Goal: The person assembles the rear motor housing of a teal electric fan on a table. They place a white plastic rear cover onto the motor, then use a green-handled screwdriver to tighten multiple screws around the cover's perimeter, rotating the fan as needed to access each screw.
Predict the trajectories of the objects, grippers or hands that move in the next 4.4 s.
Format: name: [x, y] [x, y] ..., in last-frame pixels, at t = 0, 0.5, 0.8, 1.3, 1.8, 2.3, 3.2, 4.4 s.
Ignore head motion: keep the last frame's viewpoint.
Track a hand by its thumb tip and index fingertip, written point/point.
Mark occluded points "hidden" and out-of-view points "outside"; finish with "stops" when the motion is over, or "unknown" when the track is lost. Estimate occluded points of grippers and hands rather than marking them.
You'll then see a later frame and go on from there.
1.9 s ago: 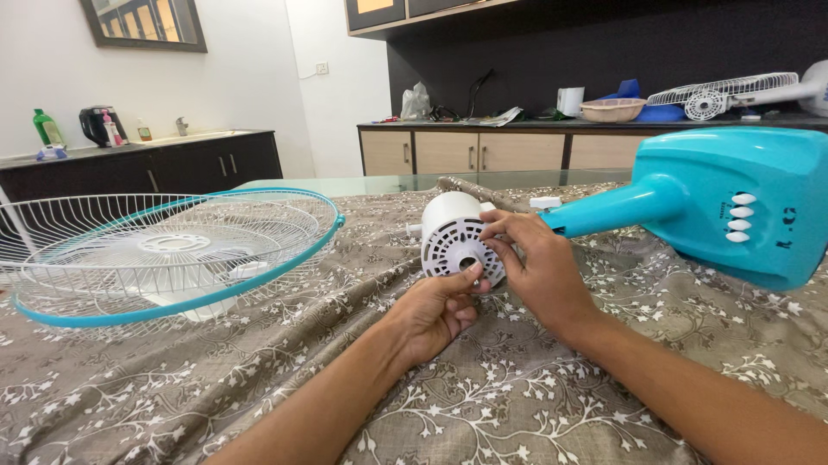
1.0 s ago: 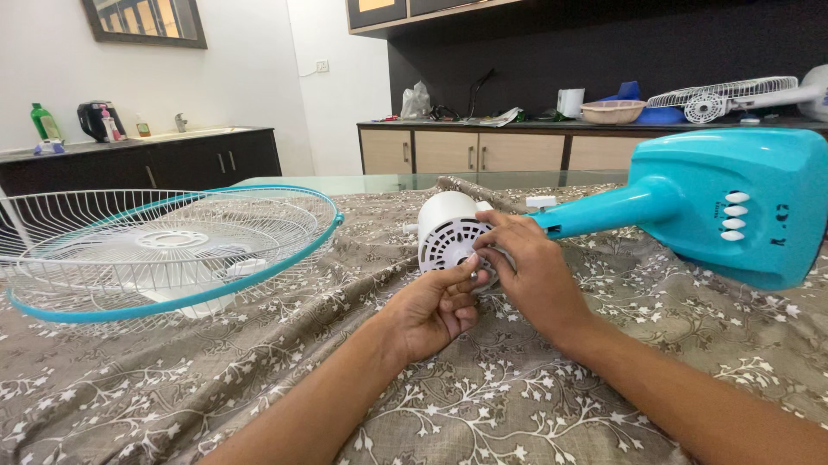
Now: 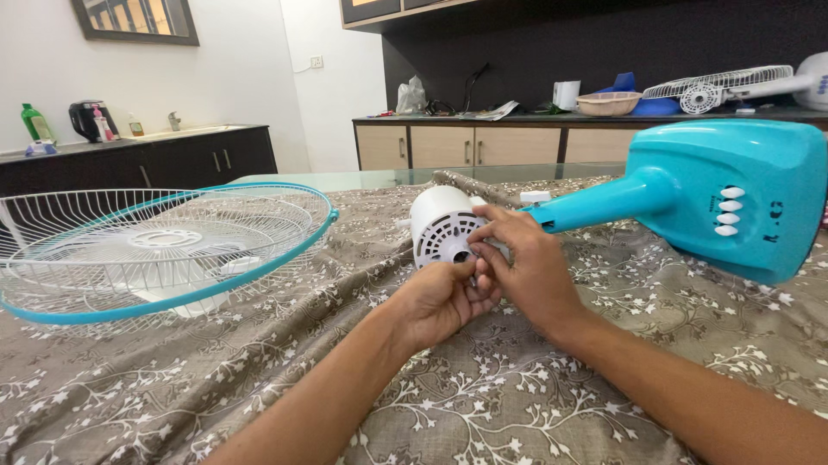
white perforated motor cover: [457, 251] [460, 253] [457, 250] [461, 248] [456, 234] [451, 229] [452, 228] [449, 222]
left hand: [480, 255]/[484, 264] [483, 264]/[487, 277] [478, 259]/[485, 276] [475, 260]/[492, 276] [456, 226]/[484, 234] [458, 225]/[485, 246] [461, 233]/[463, 255] [462, 221]/[466, 245]
right hand: [478, 249]/[476, 237] [473, 245]/[470, 231] [474, 244]/[469, 229] [489, 226]/[483, 217] [493, 240]/[488, 232] [491, 239]/[485, 228] [475, 277]/[472, 271] [494, 265]/[471, 246]

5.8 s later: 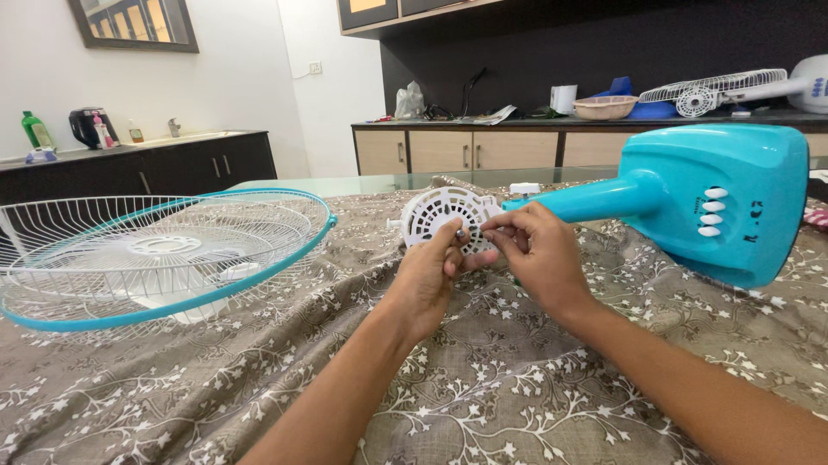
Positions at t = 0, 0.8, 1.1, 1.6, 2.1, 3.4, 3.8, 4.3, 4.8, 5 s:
white perforated motor cover: [449, 229] [443, 227] [446, 230] [441, 230] [440, 233] [441, 227] [440, 224] [434, 224] [437, 219] [436, 215]
left hand: [455, 220]/[466, 241] [446, 218]/[461, 235] [451, 221]/[464, 244] [443, 221]/[456, 241] [452, 225]/[466, 249] [461, 224]/[458, 215] [455, 217]/[451, 203] [450, 226]/[441, 212] [442, 212]/[442, 206] [441, 202]/[442, 197]
right hand: [492, 235]/[487, 223] [480, 232]/[479, 223] [485, 227]/[483, 222] [487, 229]/[483, 224] [484, 235]/[482, 232] [483, 229]/[478, 225] [478, 227]/[473, 222] [476, 226]/[469, 222] [475, 232]/[473, 226] [469, 232]/[468, 226]

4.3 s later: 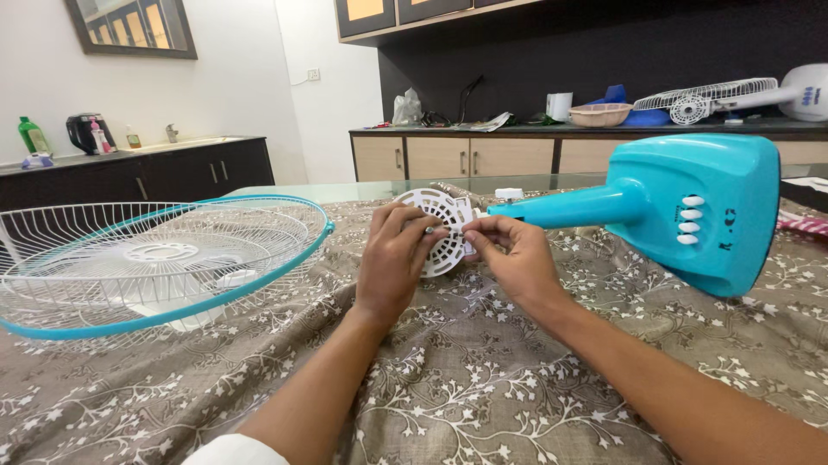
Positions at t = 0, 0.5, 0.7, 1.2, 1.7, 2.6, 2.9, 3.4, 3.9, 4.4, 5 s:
left hand: [444, 234]/[435, 220] [436, 220]/[436, 215] [435, 210]/[436, 205] [434, 209]/[437, 203] [438, 214]/[435, 210] [438, 208]/[432, 210] [436, 209]/[432, 217] [438, 209]/[436, 208] [441, 210]/[436, 215] stops
right hand: [469, 234]/[463, 230] [468, 240]/[467, 234] [462, 240]/[462, 234] [463, 243]/[464, 236] [462, 257]/[462, 249] [455, 219]/[454, 212] [453, 221]/[452, 218] [451, 222]/[454, 218] [454, 223]/[460, 219] stops

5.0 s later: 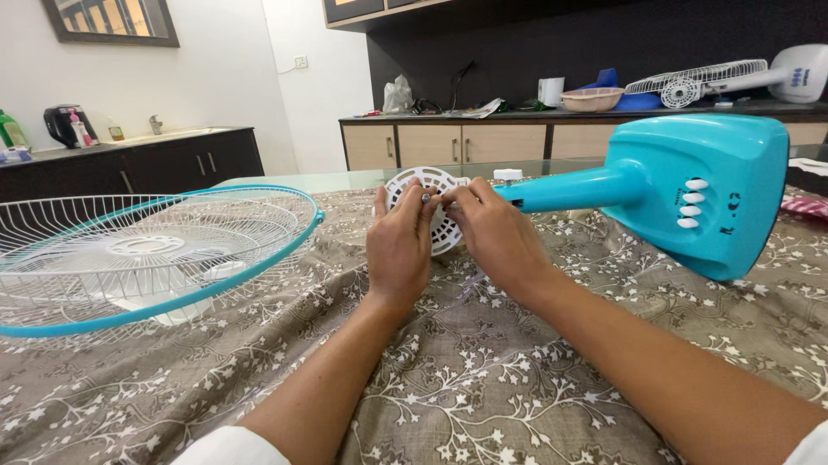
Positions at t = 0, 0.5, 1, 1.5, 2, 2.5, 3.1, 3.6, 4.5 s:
right hand: [450, 211]/[451, 201] [468, 200]/[474, 197] [462, 208]/[467, 202] [458, 218]/[460, 209] [455, 220]/[459, 208] [459, 215]/[462, 209] [444, 211]/[449, 198] [445, 206]/[447, 197] [489, 194]/[497, 193]

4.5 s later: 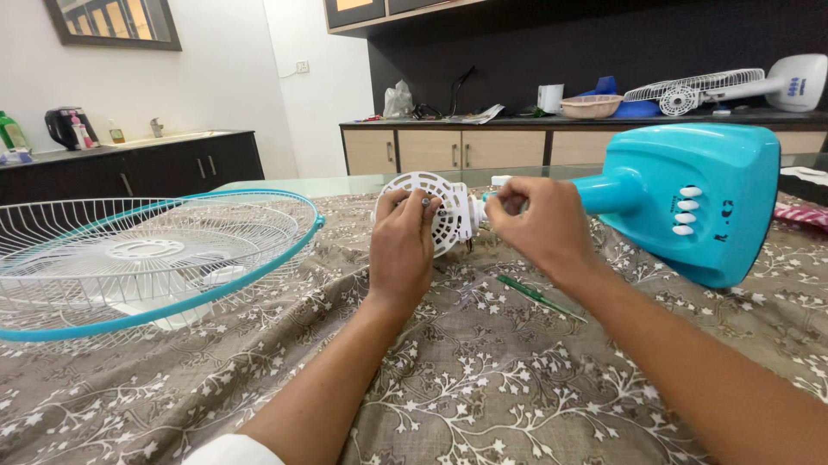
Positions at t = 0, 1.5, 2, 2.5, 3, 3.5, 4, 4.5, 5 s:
green-handled screwdriver: [536, 296] [473, 196] [471, 196] [468, 199] [466, 198] [459, 198] [460, 199] [471, 204] [466, 197]
right hand: [491, 201]/[499, 200] [478, 200]/[482, 184] [476, 201]/[478, 185] [468, 205]/[468, 187] [464, 207]/[459, 180] [467, 202]/[450, 158] [456, 204]/[451, 170] [458, 208]/[457, 177] [478, 198]/[471, 178]

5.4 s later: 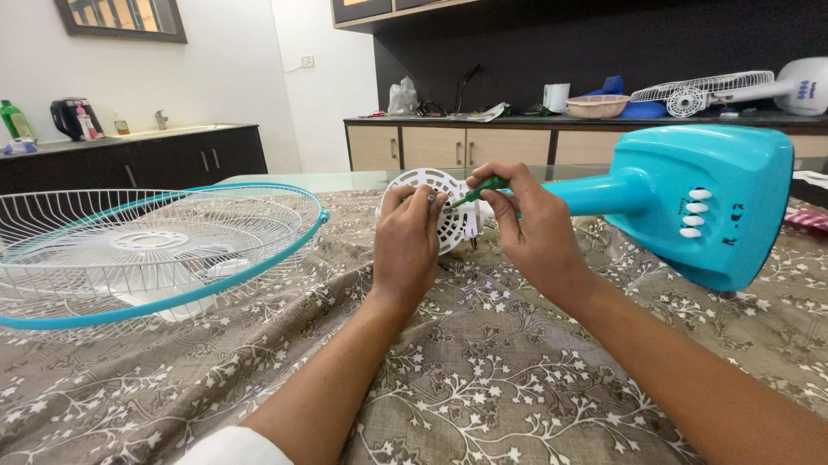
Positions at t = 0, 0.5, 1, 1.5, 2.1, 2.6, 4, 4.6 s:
green-handled screwdriver: [475, 192] [464, 191] [454, 192] [453, 191] [447, 203] [454, 209] [474, 198] [467, 196]
right hand: [484, 194]/[482, 173] [469, 189]/[464, 170] [460, 201]/[445, 168] [461, 203]/[455, 171] [447, 210]/[452, 192] [449, 219]/[449, 196] [476, 200]/[491, 187] [476, 212]/[487, 192]

